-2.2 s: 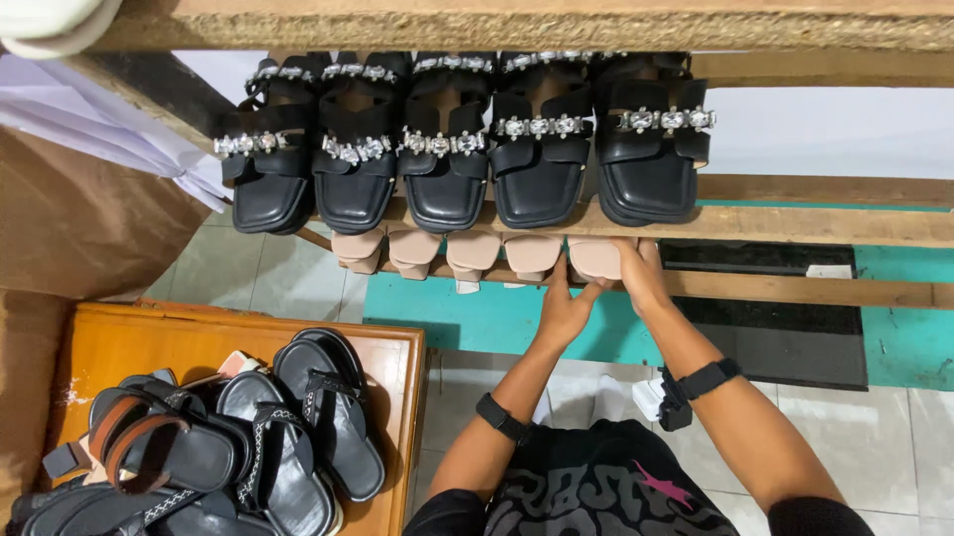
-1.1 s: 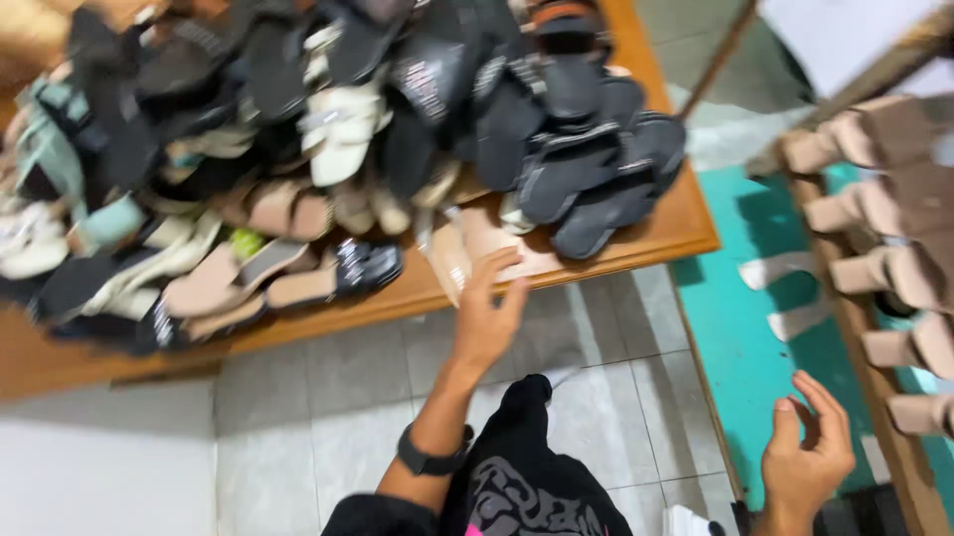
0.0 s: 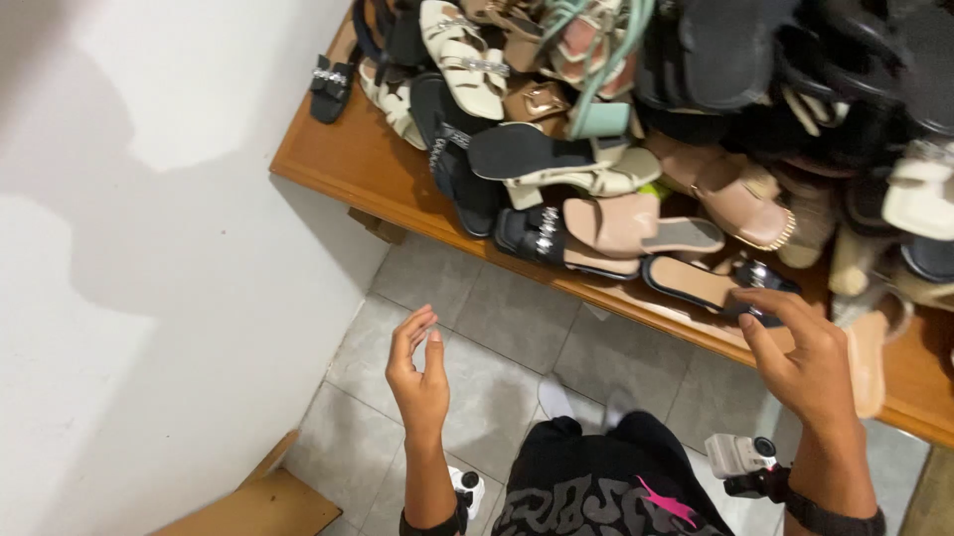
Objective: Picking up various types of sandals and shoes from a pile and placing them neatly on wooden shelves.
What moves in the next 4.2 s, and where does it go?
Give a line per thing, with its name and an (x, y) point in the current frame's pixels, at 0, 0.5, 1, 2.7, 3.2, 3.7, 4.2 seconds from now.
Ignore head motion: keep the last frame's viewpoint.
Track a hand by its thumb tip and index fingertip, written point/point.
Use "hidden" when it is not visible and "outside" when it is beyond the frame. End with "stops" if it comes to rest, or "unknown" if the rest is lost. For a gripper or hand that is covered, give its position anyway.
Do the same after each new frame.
left hand: (433, 332)/(429, 311) (412, 246)/(412, 232) (401, 143)/(406, 129) outside outside outside outside
right hand: (747, 317)/(745, 293) (680, 222)/(680, 201) (609, 178)/(618, 159) unknown

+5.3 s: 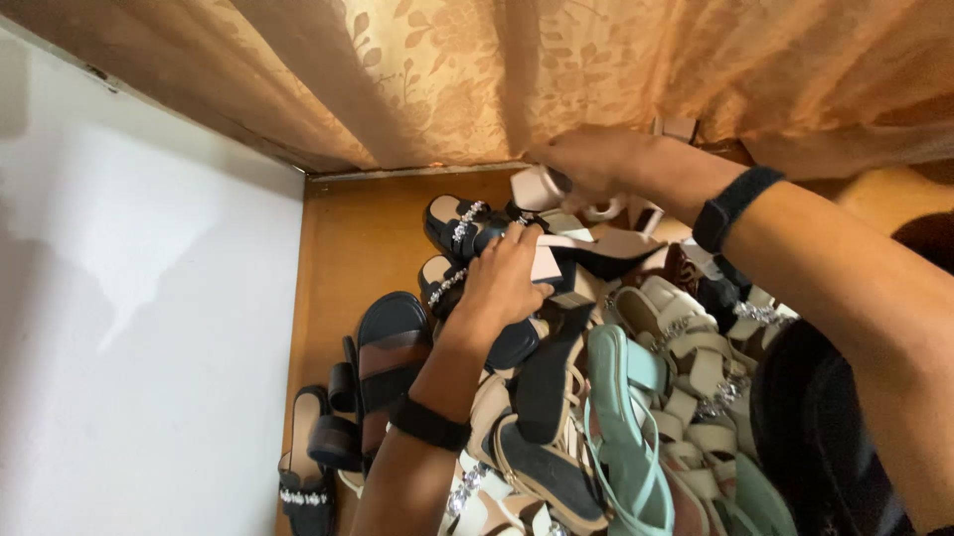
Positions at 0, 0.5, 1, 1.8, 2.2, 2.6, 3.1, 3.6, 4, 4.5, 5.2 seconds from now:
beige block-heel mule: (593, 247) (590, 267) (533, 315) outside outside outside outside (482, 475) (489, 482) outside hidden
beige block-heel mule: (574, 191) (599, 163) (661, 169) (478, 462) (453, 427) (418, 488) (360, 447) outside outside outside outside
left hand: (548, 290)/(535, 229) (536, 290)/(531, 219) (490, 317)/(477, 231) (488, 498)/(495, 468) outside/(480, 507) (396, 468)/(430, 465) (372, 485)/(382, 453) outside outside outside outside
right hand: (573, 206)/(542, 162) (585, 161)/(598, 88) (645, 121)/(690, 83) (545, 465)/(429, 435) (506, 482)/(444, 490) outside outside/(392, 486) (441, 496)/(496, 449) (481, 482)/(526, 456) outside unknown

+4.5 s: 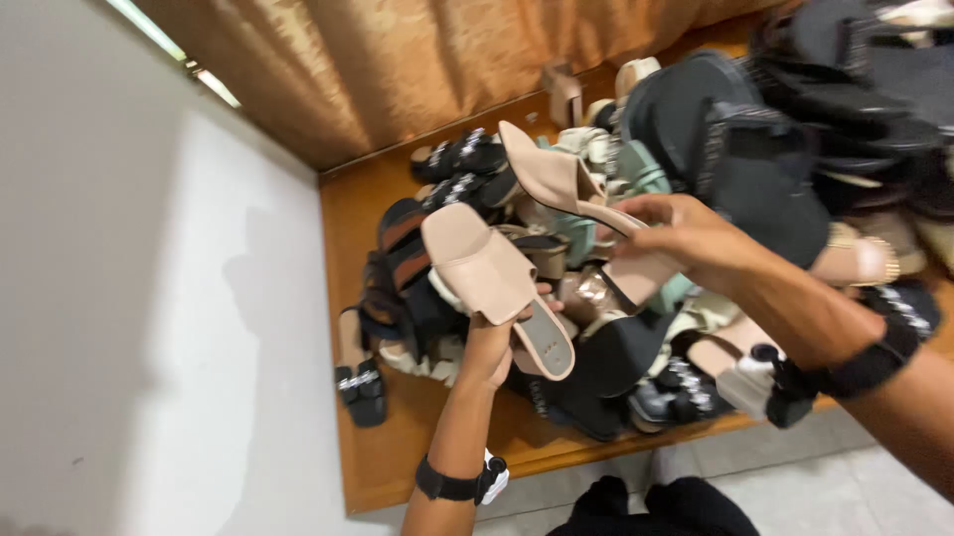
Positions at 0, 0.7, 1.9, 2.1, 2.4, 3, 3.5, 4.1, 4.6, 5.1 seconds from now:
beige block-heel mule: (581, 201) outside outside outside outside outside hidden outside outside outside
beige block-heel mule: (495, 286) (896, 352) outside outside outside outside outside outside outside outside
left hand: (529, 298)/(530, 276) (922, 359)/(935, 349) outside outside outside outside outside outside outside outside
right hand: (625, 247)/(609, 220) outside outside outside outside outside outside outside outside outside

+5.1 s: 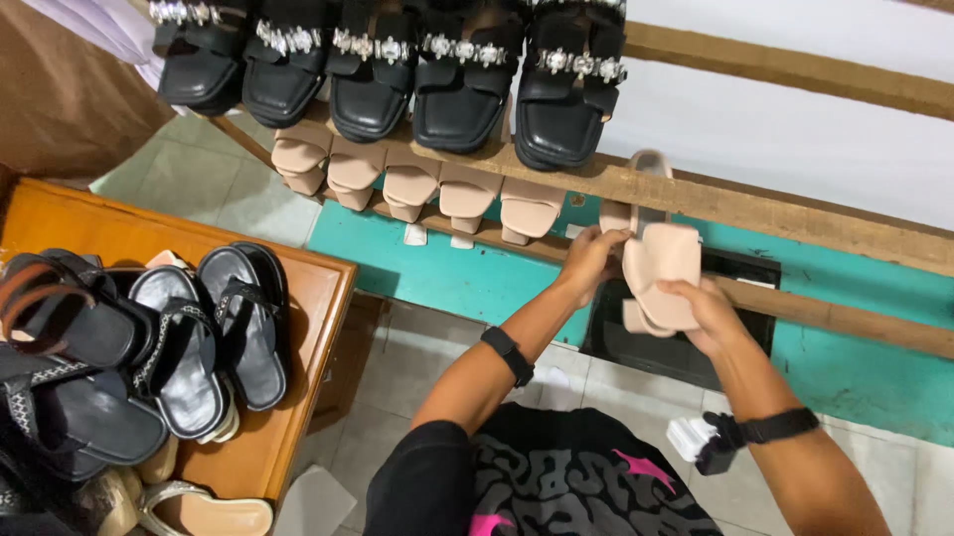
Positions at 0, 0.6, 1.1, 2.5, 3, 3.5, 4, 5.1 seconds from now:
beige block-heel mule: (663, 256) (620, 207) (594, 211) (555, 268) hidden hidden hidden hidden
beige block-heel mule: (635, 283) (602, 246) (580, 236) (541, 301) hidden hidden hidden hidden
left hand: (623, 229)/(617, 227) (593, 253)/(588, 234) (573, 239)/(573, 222) (465, 318)/(458, 299) outside outside outside outside
right hand: (662, 285)/(653, 275) (617, 217)/(615, 217) (596, 207)/(595, 208) (565, 307)/(563, 300) (345, 411)/(346, 408) (130, 535)/(130, 531) (108, 415)/(104, 411) (36, 306)/(30, 303)

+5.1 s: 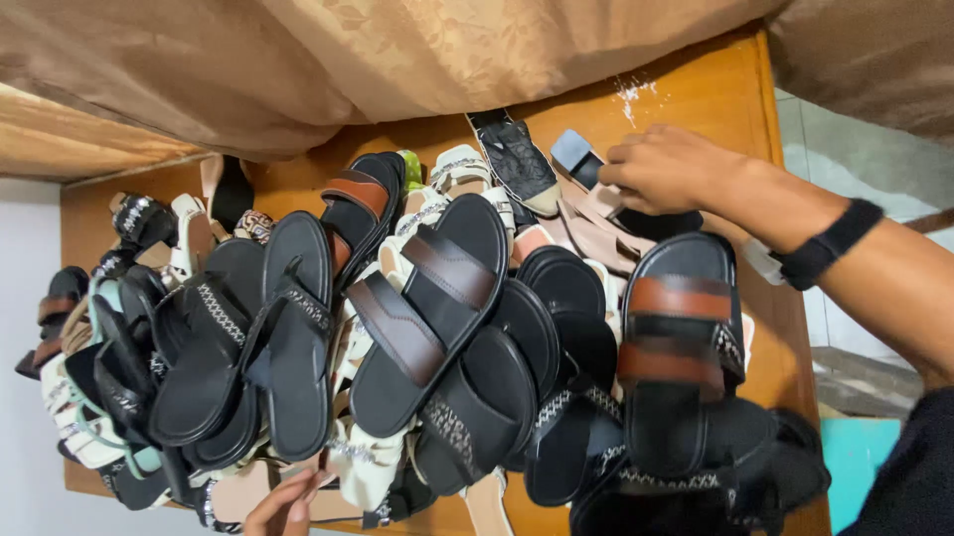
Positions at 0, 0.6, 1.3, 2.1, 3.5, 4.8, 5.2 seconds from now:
beige block-heel mule: (619, 208) (609, 209) (610, 190) (718, 80) outside outside outside
beige block-heel mule: (246, 491) (246, 491) (246, 491) (246, 491) (246, 491) (208, 455) (229, 452)
left hand: (297, 499)/(298, 486) (302, 508)/(306, 498) (315, 508)/(309, 502) outside/(295, 527) outside outside outside
right hand: (614, 203)/(612, 185) (610, 205)/(580, 200) (614, 166)/(559, 150) (826, 23)/outside outside (211, 480)/(225, 460) (221, 476)/(232, 475)

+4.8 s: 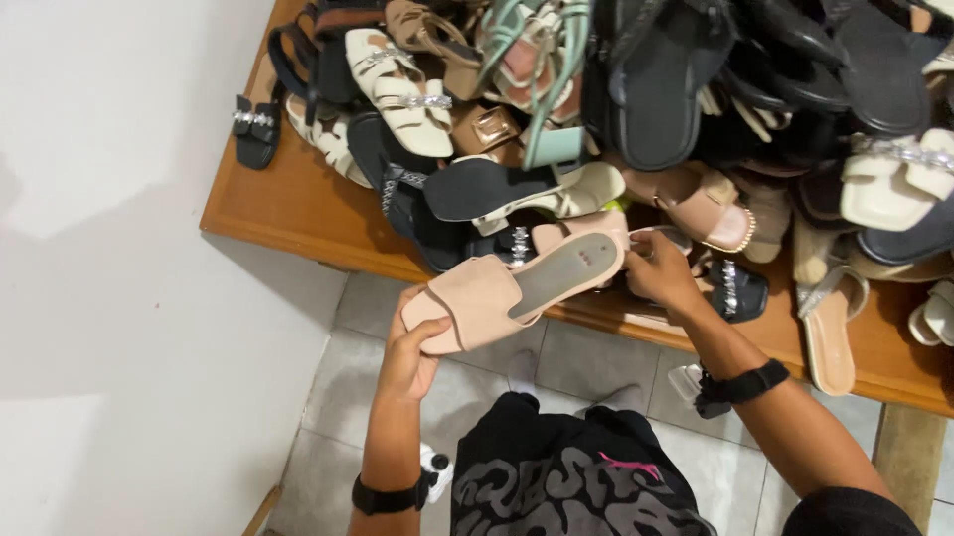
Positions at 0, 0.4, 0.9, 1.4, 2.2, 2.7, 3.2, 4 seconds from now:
beige block-heel mule: (510, 289) (489, 285) (533, 296) (640, 358) (827, 471) outside outside outside
beige block-heel mule: (589, 234) (608, 239) (635, 303) (681, 388) (744, 503) outside outside outside
left hand: (443, 315)/(435, 283) (416, 298)/(411, 279) (458, 240)/(475, 240) (625, 260)/(632, 259) (886, 378)/(862, 358) outside outside outside
right hand: (629, 250)/(631, 238) (615, 257)/(617, 262) (660, 319)/(664, 318) (693, 374)/(696, 369) (852, 516)/(858, 513) outside outside outside

